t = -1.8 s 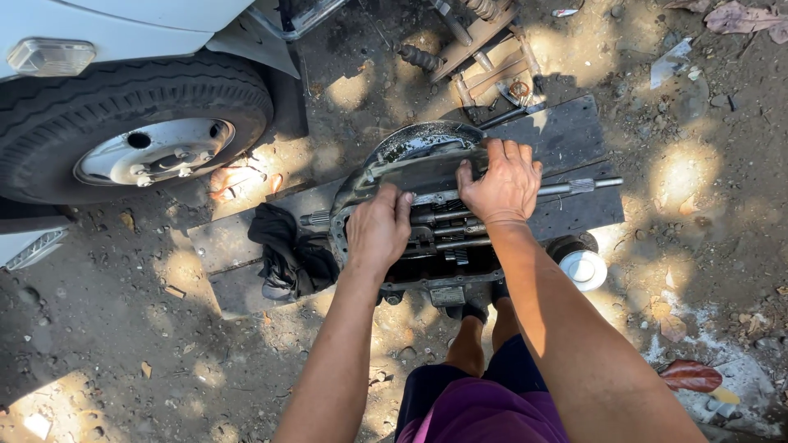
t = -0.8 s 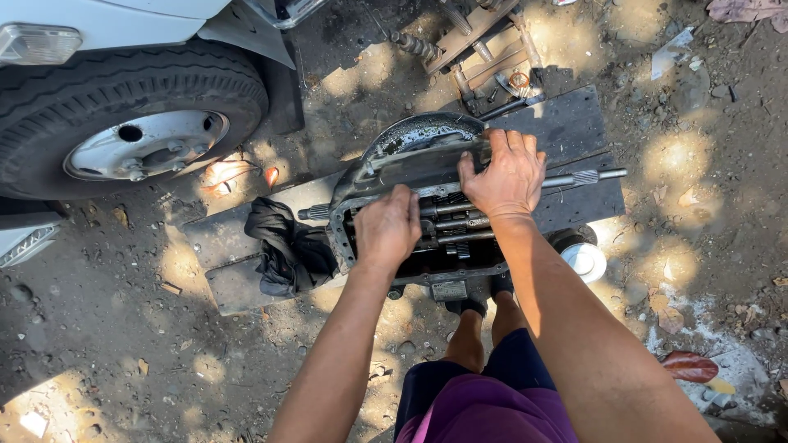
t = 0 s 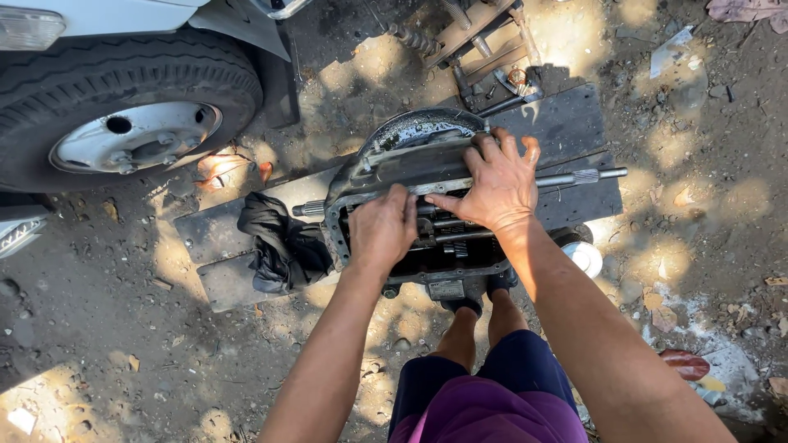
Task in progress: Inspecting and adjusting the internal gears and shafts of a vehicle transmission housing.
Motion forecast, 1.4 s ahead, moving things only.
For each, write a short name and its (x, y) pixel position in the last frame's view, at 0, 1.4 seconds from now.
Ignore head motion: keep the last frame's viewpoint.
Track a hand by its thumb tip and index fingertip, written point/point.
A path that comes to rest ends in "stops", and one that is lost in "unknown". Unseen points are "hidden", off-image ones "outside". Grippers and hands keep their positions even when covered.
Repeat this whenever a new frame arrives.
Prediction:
left hand: (412, 201)/(402, 208) (393, 166)/(396, 169)
right hand: (428, 193)/(465, 162) (485, 143)/(488, 147)

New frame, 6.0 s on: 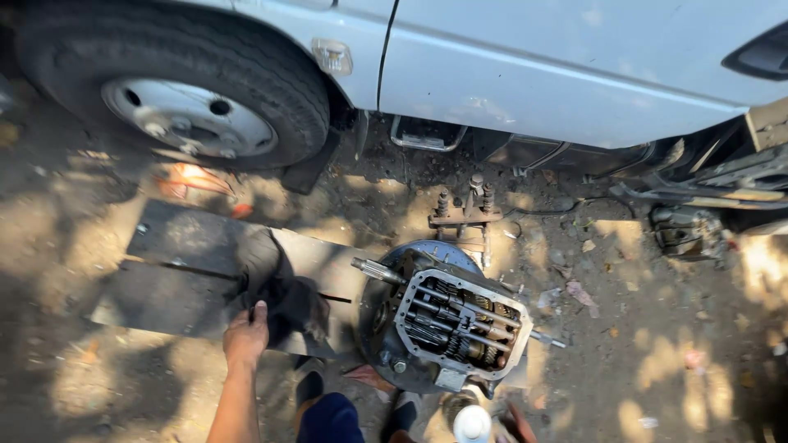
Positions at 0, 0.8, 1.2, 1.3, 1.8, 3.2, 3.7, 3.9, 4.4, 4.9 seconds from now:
black and grey rag: (281, 295) (353, 436) (381, 431) (383, 436) (317, 376) (373, 294) stops
left hand: (261, 307)/(254, 320) outside outside outside/(284, 413) (281, 358)/(279, 349) (506, 300)/(493, 307) (510, 295)/(490, 302) (510, 295)/(493, 301) (515, 304)/(495, 307) (513, 301)/(494, 304)
right hand: (492, 433)/(498, 399) outside/(334, 396) (384, 379)/(361, 370) (385, 378)/(352, 380) (466, 397)/(450, 352) (545, 286)/(575, 292) (530, 299)/(570, 288) (516, 309)/(561, 286) stops

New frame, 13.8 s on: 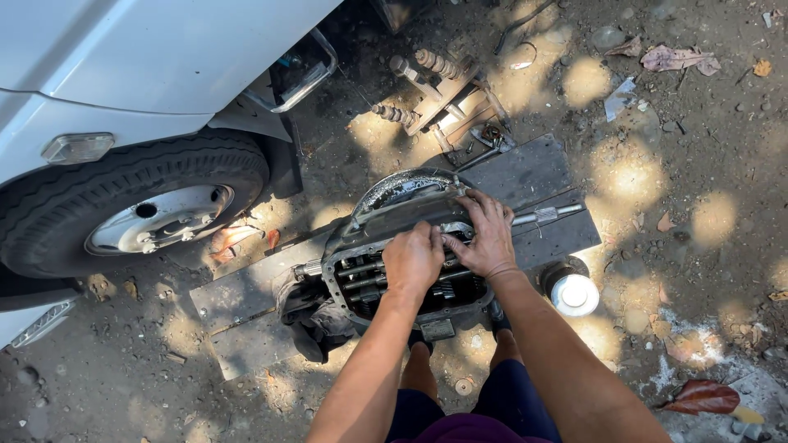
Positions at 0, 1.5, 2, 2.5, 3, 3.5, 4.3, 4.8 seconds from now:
left hand: (434, 232)/(427, 246) (429, 236)/(422, 250) (440, 232)/(431, 247) (417, 228)/(416, 242) (431, 232)/(424, 244) (434, 229)/(428, 242) (447, 227)/(440, 240) (445, 227)/(438, 241)
right hand: (436, 238)/(456, 198) (445, 235)/(458, 201) (448, 234)/(457, 201) (452, 230)/(459, 201) (442, 236)/(460, 199) (443, 235)/(459, 199) stops

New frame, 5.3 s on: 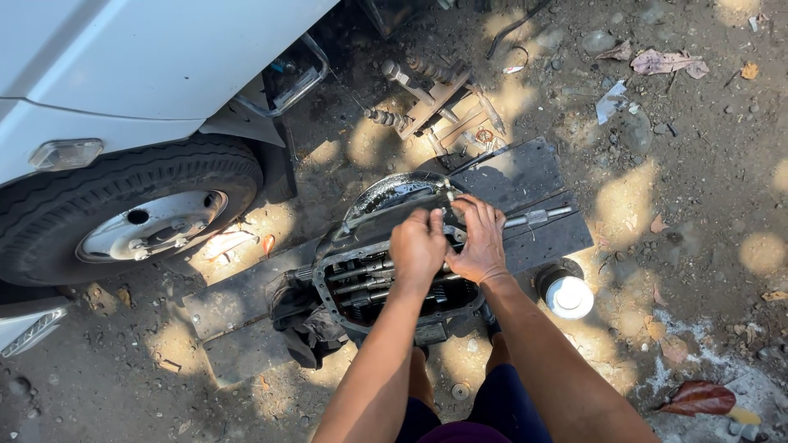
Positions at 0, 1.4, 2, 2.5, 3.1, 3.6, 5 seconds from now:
left hand: (438, 217)/(435, 232) (412, 239)/(405, 250) (421, 239)/(413, 249) (433, 235)/(424, 247) (435, 237)/(426, 247) (441, 228)/(434, 240) (434, 238)/(422, 247)

